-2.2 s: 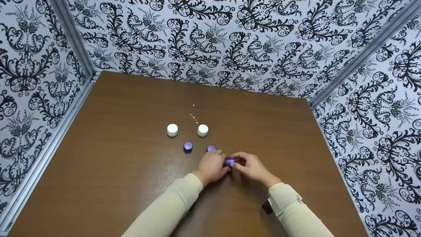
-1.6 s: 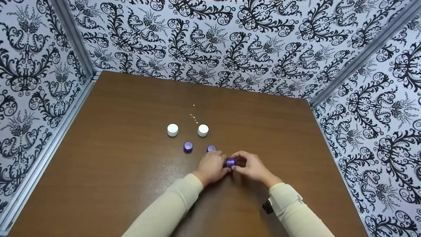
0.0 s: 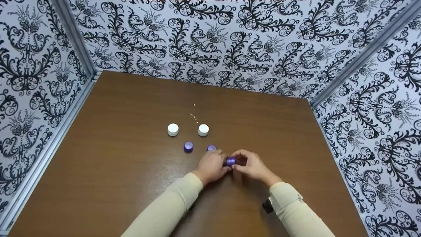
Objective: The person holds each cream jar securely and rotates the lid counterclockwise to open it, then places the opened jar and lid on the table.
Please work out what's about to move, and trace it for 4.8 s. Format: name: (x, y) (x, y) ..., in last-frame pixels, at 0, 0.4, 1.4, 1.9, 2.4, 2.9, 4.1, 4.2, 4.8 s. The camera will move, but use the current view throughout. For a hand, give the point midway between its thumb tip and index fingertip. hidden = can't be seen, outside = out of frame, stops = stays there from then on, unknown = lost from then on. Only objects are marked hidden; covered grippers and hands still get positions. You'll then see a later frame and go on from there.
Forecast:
right hand: (233, 164) (235, 163) (236, 165) (238, 166) (239, 165) (241, 168) stops

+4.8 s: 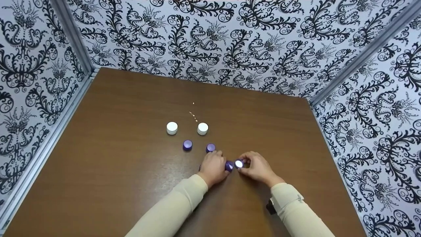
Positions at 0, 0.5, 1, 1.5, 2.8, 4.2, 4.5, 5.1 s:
left hand: (227, 169) (226, 170) (226, 170) (226, 170) (214, 149) (212, 151) stops

